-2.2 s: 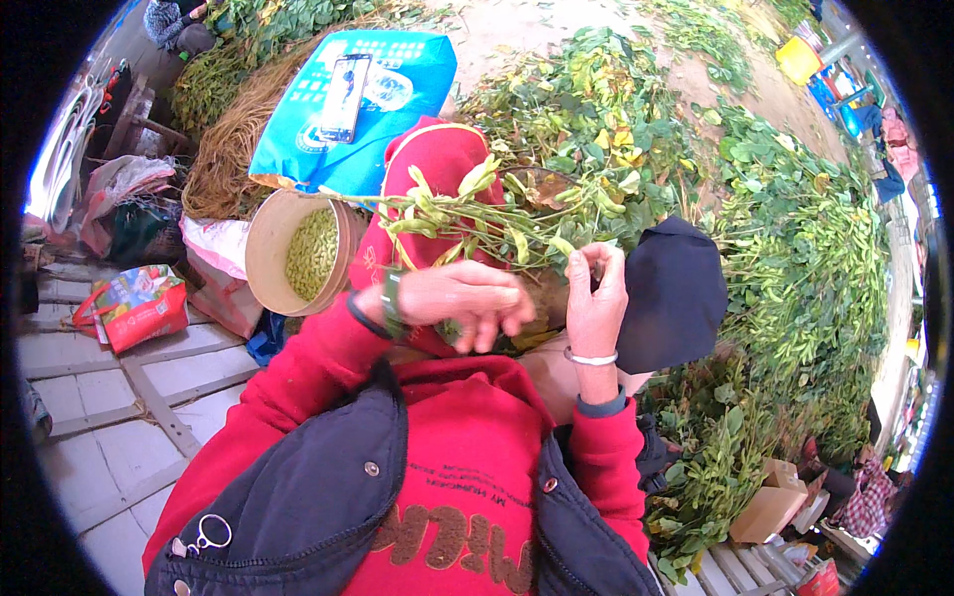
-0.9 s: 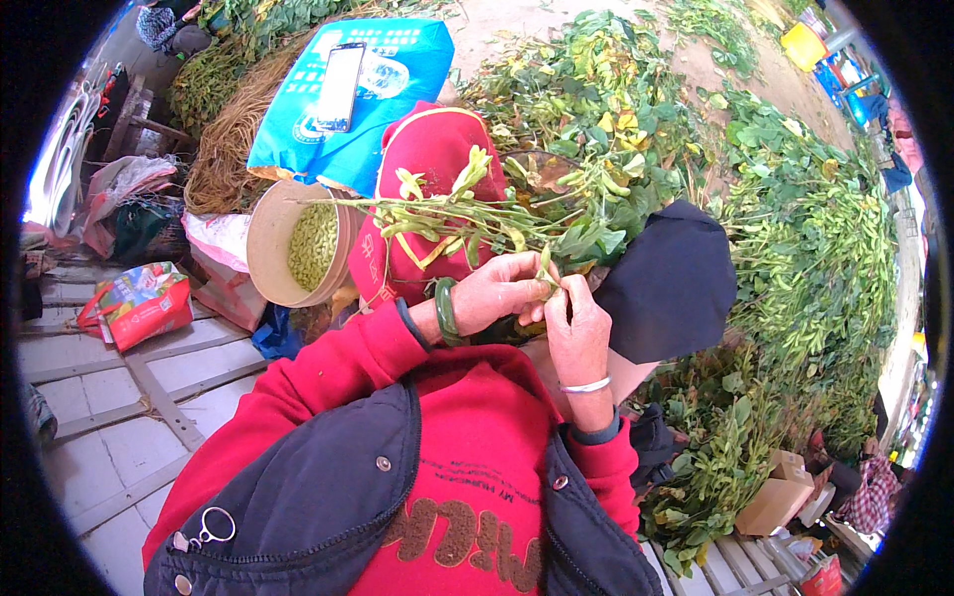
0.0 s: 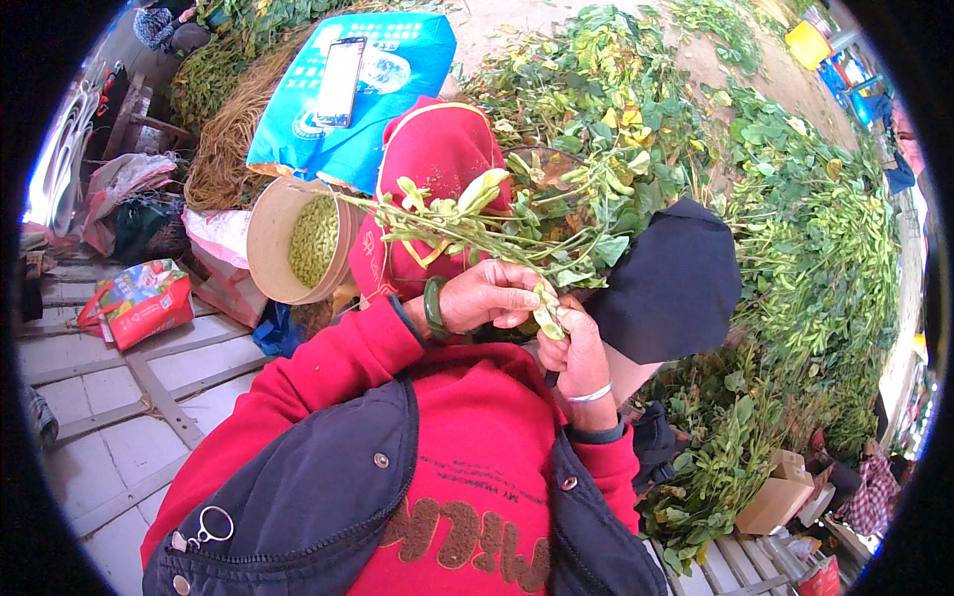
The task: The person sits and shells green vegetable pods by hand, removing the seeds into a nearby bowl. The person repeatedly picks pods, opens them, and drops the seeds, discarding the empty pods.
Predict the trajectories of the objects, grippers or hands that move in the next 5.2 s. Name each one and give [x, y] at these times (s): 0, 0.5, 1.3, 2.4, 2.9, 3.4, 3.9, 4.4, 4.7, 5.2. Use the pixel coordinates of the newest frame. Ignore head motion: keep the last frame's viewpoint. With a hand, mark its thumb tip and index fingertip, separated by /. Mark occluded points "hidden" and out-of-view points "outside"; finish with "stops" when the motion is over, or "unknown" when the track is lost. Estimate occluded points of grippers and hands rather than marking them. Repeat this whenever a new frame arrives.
large leafy soybean stalk with pods: [477, 231] [477, 235] [486, 241] [497, 241] [493, 237] [482, 246] [482, 238] stops
left hand: [536, 299]/[551, 300] [540, 285]/[548, 301] [505, 321]/[535, 294] [513, 282]/[516, 292] [511, 281]/[507, 292] [517, 285]/[515, 300] [508, 278]/[514, 285] [502, 278]/[506, 290] [462, 261]/[469, 257] [487, 260]/[490, 264]
right hand: [560, 308]/[557, 315] [539, 310]/[546, 313] [528, 328]/[534, 326] [555, 283]/[559, 284] [545, 286]/[551, 285] [533, 289]/[543, 284] [546, 286]/[552, 284] stops

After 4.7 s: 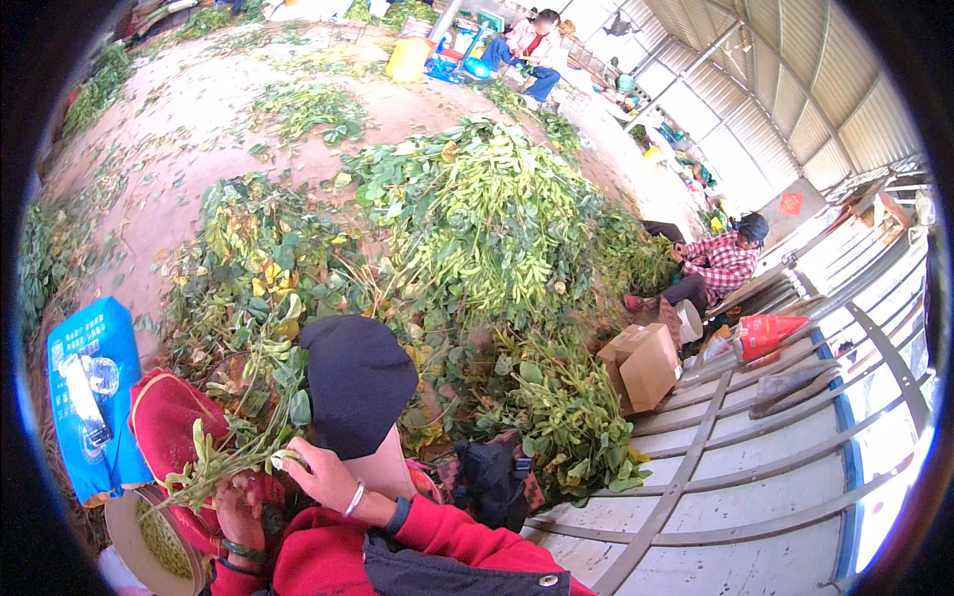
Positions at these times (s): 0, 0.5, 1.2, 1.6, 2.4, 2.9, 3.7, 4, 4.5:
large leafy soybean stalk with pods: [231, 459] [232, 458] [227, 442] [227, 451] [230, 467] [229, 469] [233, 471] [242, 474] [258, 466]
left hand: [236, 485]/[237, 479] [249, 471]/[253, 472] [250, 449]/[261, 453] [256, 456]/[268, 455] [262, 478]/[274, 475] [260, 466]/[268, 475] [264, 482]/[275, 470] [270, 494]/[286, 488] [269, 505]/[282, 492]
right hand: [286, 459]/[292, 454] [285, 461]/[289, 454] [275, 465]/[280, 457] [274, 454]/[279, 459] [272, 454]/[275, 450] [283, 485]/[279, 480] [279, 464]/[287, 481] [271, 467]/[277, 476] [293, 453]/[284, 448]

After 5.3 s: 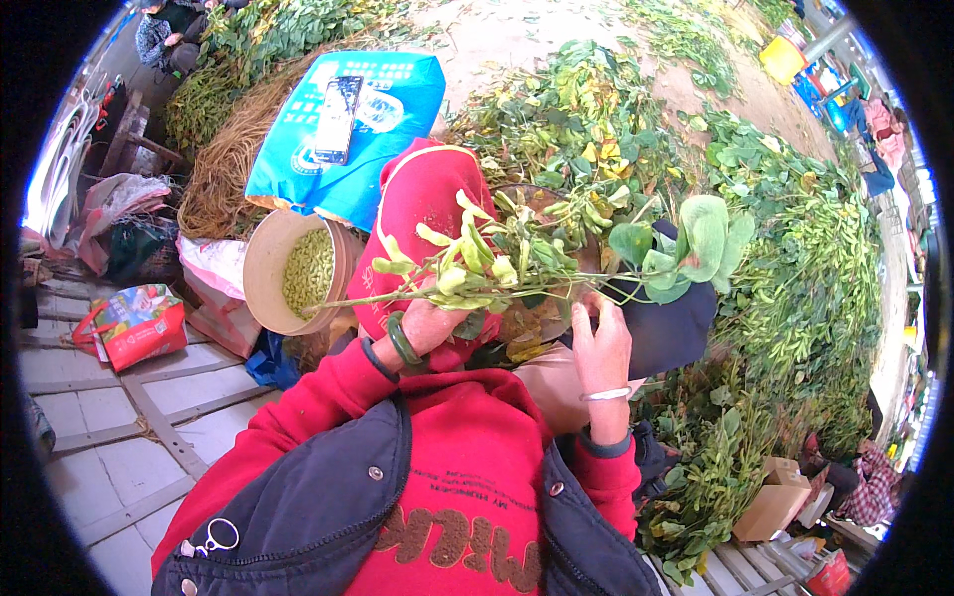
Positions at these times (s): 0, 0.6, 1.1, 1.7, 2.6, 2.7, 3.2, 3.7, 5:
large leafy soybean stalk with pods: [507, 271] [515, 275] [512, 271] [707, 251] hidden hidden hidden hidden hidden
green leaf with a thin stem: hidden hidden hidden hidden [622, 264] [622, 264] [622, 264] [644, 312] hidden
left hand: [477, 305]/[486, 287] [500, 320]/[501, 291] [494, 319]/[502, 283] [481, 259]/[504, 262] [283, 205]/[294, 192] [276, 220]/[285, 208] [281, 265]/[279, 258] [357, 197]/[373, 182] [579, 240]/[567, 219]
right hand: [578, 301]/[590, 289] [486, 320]/[500, 284] [518, 310]/[534, 264] [751, 330]/[762, 298] [694, 340]/[695, 332] [694, 363]/[700, 351] [681, 419]/[690, 415] [683, 306]/[694, 306] [597, 228]/[611, 209]

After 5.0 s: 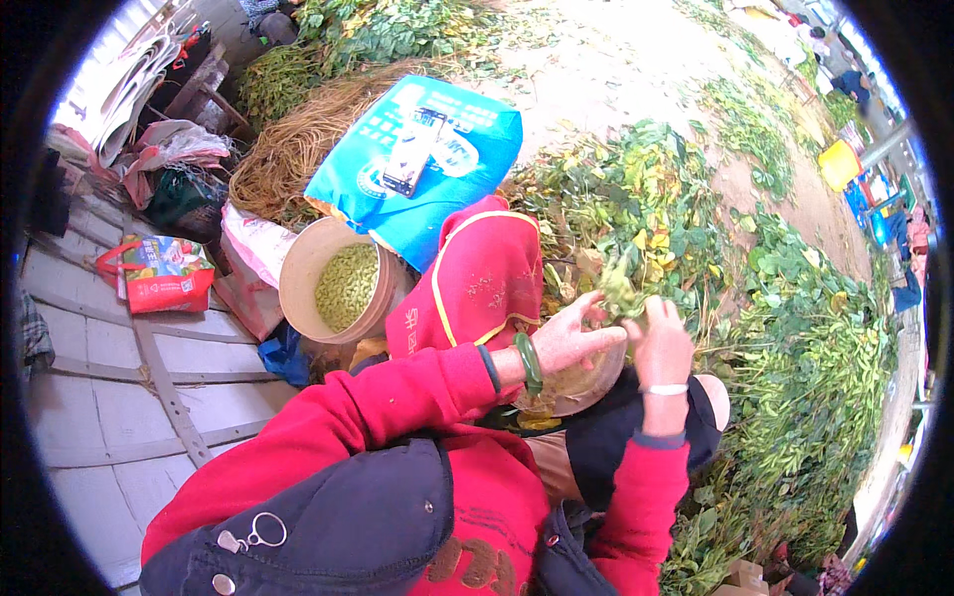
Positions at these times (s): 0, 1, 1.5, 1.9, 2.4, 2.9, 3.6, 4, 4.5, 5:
small soybean stalk with pods: [619, 292] [563, 318] [545, 317] [535, 318] [544, 308] [528, 325] [525, 326] [525, 326] [520, 331] [521, 334]
left hand: [613, 334]/[606, 308] [535, 337]/[530, 296] [536, 340]/[540, 354] [522, 344]/[524, 355] [506, 330]/[512, 341] [533, 346]/[535, 357] [535, 354]/[533, 369] [536, 372]/[534, 381] [515, 374]/[520, 375] [523, 358]/[521, 378]
right hand: [632, 323]/[649, 308] [594, 341]/[597, 340] [537, 367]/[540, 364] [561, 364]/[560, 364] [578, 343]/[582, 346] [541, 367]/[550, 364] [528, 378]/[519, 379] [538, 376]/[529, 374] [540, 375]/[537, 378] [534, 379]/[527, 383]

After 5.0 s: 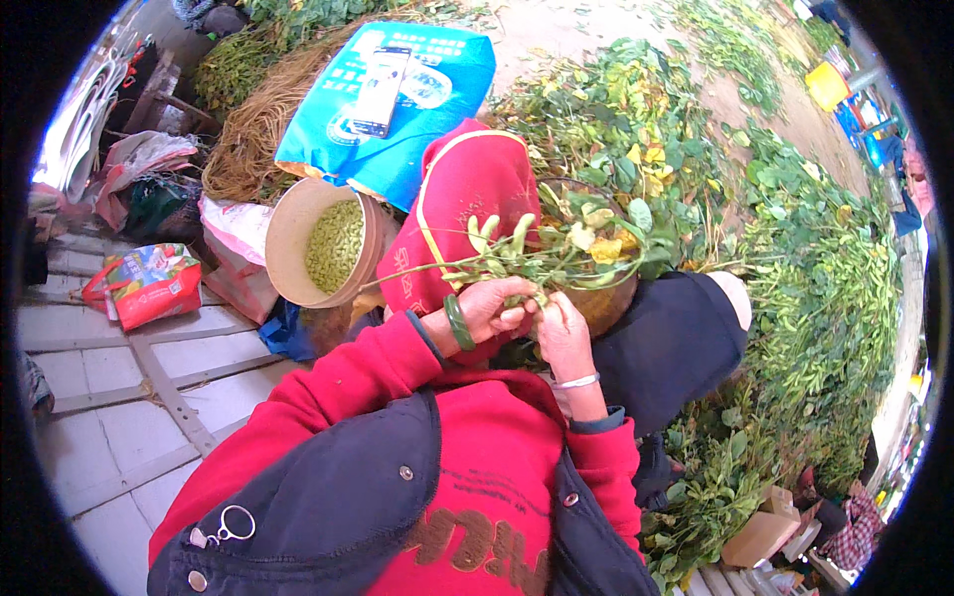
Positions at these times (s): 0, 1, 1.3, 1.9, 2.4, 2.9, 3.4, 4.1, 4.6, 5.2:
left hand: [531, 285]/[532, 307] [544, 314]/[573, 297] [567, 285]/[571, 297] [562, 294]/[563, 312] [548, 308]/[559, 311] [558, 314]/[573, 322] [567, 296]/[566, 305] [565, 298]/[570, 309] [558, 294]/[565, 306] [559, 305]/[566, 313]
right hand: [546, 306]/[539, 312] [594, 294]/[596, 294] [576, 312]/[574, 309] [564, 319]/[558, 324] [589, 289]/[599, 288] [585, 291]/[588, 293] [570, 323]/[564, 321] [565, 323]/[554, 326] [564, 316]/[555, 325] [563, 316]/[565, 321]

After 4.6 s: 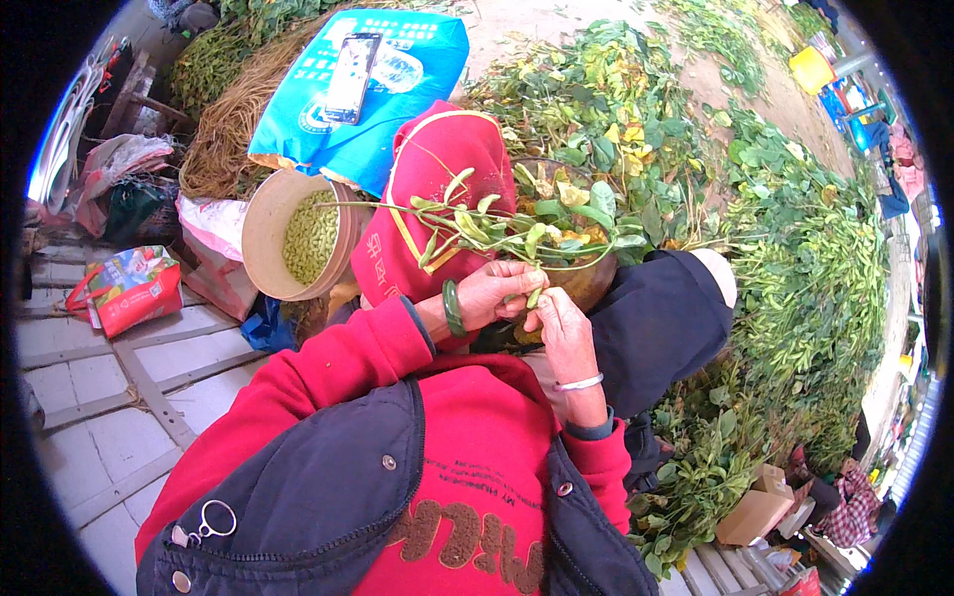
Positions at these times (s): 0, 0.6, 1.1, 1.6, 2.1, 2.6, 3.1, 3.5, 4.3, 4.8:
small soybean stalk with pods: [489, 229] [489, 229] [489, 232] [491, 229] [494, 230] [508, 230] [515, 237] [513, 234] [522, 294] [525, 225]
left hand: [536, 275]/[545, 287] [538, 286]/[546, 294] [532, 283]/[547, 286] [530, 286]/[546, 280] [492, 295]/[503, 293] [469, 248]/[478, 256] [475, 262]/[481, 270] [474, 270]/[491, 269] [476, 343]/[486, 355] [502, 311]/[526, 321]
right hand: [543, 297]/[535, 306] [542, 297]/[545, 303] [539, 295]/[544, 303] [471, 278]/[493, 271] [445, 255]/[463, 252] [489, 261]/[489, 268] [485, 284]/[485, 278] [494, 277]/[498, 281] [529, 235]/[530, 241] [558, 220]/[559, 220]

